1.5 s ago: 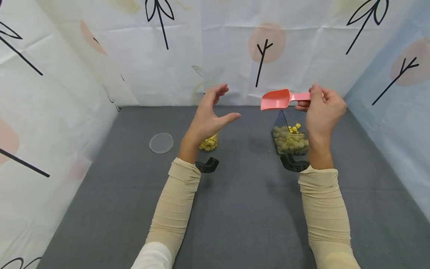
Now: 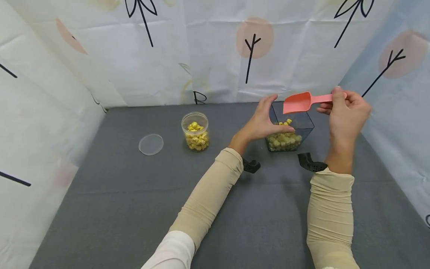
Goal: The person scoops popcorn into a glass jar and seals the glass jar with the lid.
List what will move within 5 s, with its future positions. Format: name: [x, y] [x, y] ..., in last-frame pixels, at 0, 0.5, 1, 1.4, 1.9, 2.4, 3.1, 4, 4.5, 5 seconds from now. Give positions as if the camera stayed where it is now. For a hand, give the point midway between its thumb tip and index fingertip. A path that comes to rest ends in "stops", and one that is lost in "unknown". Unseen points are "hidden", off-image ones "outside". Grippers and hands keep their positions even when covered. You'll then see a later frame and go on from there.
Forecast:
pink plastic scoop: [306, 101] [300, 113] [300, 117] [296, 123] [295, 125] [296, 125] [292, 127] [292, 125] [293, 122] [297, 118]
right hand: [333, 89] [315, 94] [307, 99] [301, 108] [304, 108] [305, 109] [302, 111] [303, 110] [309, 107] [317, 104]

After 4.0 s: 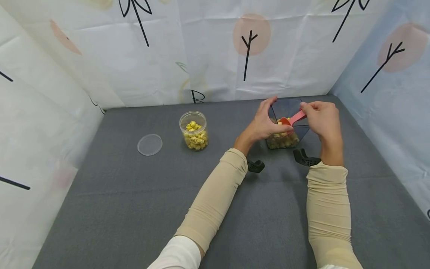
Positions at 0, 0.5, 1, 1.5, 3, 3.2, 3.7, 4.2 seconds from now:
pink plastic scoop: [290, 122] [292, 119] [296, 115] [300, 113] [309, 106] [307, 106] [299, 105] [293, 104]
left hand: [285, 111] [285, 111] [285, 111] [285, 112] [284, 112] [280, 111] [271, 107] [258, 103]
right hand: [302, 107] [308, 103] [316, 100] [321, 100] [334, 94] [332, 94] [323, 95] [315, 94]

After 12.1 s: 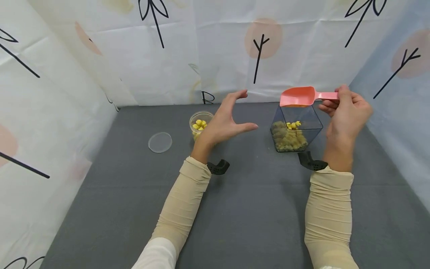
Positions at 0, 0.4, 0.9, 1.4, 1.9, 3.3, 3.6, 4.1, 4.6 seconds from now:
pink plastic scoop: [307, 96] [310, 100] [309, 109] [307, 116] [303, 117] [299, 125] [298, 127] [298, 127] [300, 122]
left hand: [252, 108] [276, 108] [290, 114] stops
right hand: [337, 87] [338, 89] [326, 91] [318, 97] [309, 101] [309, 109] [309, 111] [311, 111] [318, 108]

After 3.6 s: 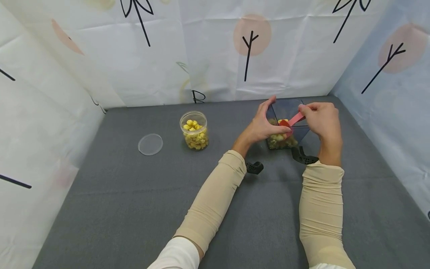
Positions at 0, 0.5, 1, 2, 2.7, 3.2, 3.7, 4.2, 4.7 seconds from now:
pink plastic scoop: [290, 124] [289, 124] [291, 119] [302, 115] [300, 117] [304, 113] [309, 110] [309, 108] [306, 106]
left hand: [283, 112] [283, 112] [283, 112] [283, 112] [283, 112] [283, 112] [284, 112] [283, 112] [274, 108]
right hand: [300, 108] [302, 108] [308, 105] [324, 102] [320, 104] [326, 103] [333, 102] [333, 99] [330, 97]

